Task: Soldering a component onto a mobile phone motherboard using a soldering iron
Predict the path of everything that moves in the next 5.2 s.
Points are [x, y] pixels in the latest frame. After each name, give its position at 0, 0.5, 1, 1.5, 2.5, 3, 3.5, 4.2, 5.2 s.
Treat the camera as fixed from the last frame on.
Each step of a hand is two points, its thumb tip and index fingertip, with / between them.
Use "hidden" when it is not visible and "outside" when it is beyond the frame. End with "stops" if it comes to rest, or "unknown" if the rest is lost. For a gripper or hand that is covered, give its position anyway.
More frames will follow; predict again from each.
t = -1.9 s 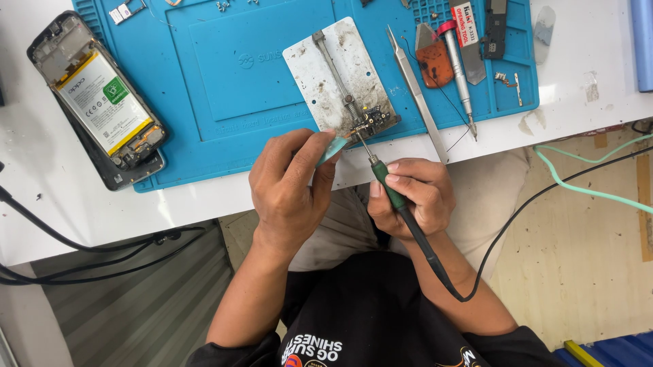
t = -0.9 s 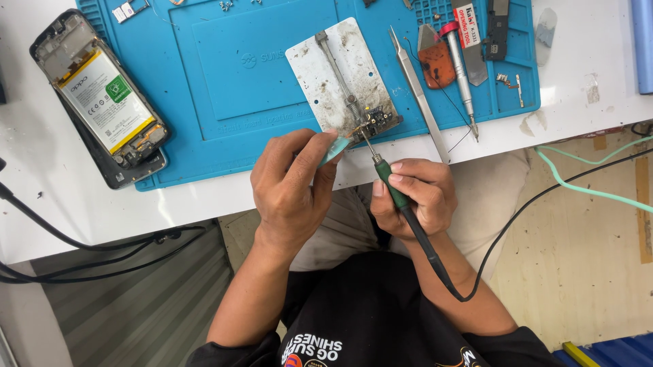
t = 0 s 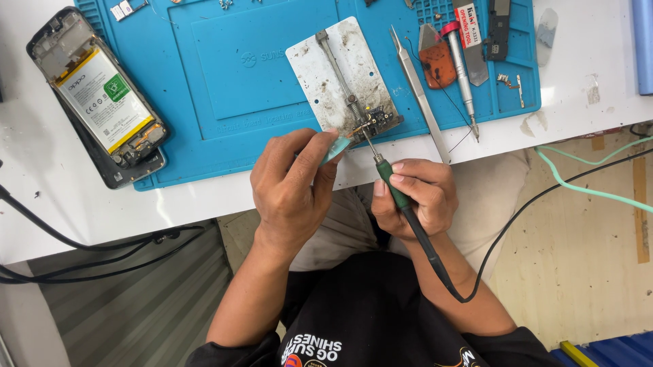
green and black soldering iron: [408, 210] [409, 211] [407, 211] [409, 211] [409, 211] [410, 211] [410, 210] [409, 210] [425, 204]
light blue desoldering wick spool: [337, 149] [338, 149] [335, 148] [341, 148] [347, 146] [350, 149] [348, 145] [346, 144] [341, 144]
left hand: [335, 145]/[336, 132] [335, 144]/[338, 132] [332, 145]/[334, 132] [339, 144]/[340, 131] [340, 142]/[346, 129] [344, 144]/[350, 132] [342, 138]/[348, 129] [341, 139]/[344, 128] [336, 141]/[339, 128]

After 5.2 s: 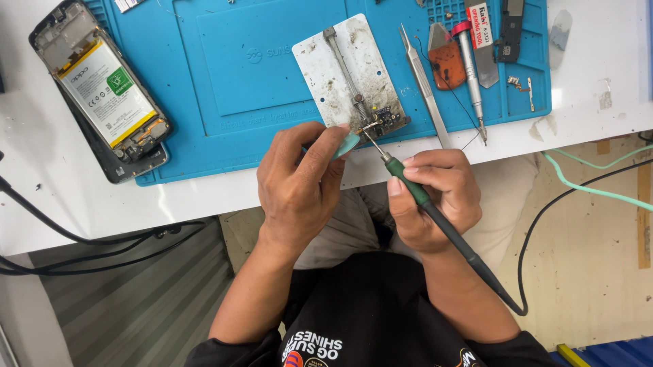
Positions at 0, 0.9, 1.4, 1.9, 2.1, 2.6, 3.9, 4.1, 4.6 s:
green and black soldering iron: [430, 208] [450, 208] [444, 210] [458, 208] [447, 204] [434, 203] stops
light blue desoldering wick spool: [346, 145] [298, 149] [309, 158] [334, 150] [338, 149] [339, 150] [347, 154] [350, 156] [352, 164]
left hand: [341, 142]/[345, 128] [304, 147]/[295, 132] [319, 152]/[308, 143] [337, 152]/[331, 137] [339, 152]/[333, 137] [338, 151]/[334, 137] [352, 156]/[345, 140] [353, 157]/[350, 142] [355, 160]/[355, 147]
right hand: [398, 175]/[410, 173] [422, 177]/[442, 173] [415, 177]/[433, 172] [426, 183]/[439, 175] [414, 178]/[428, 173] [401, 179]/[415, 172] [404, 174]/[415, 169] stops

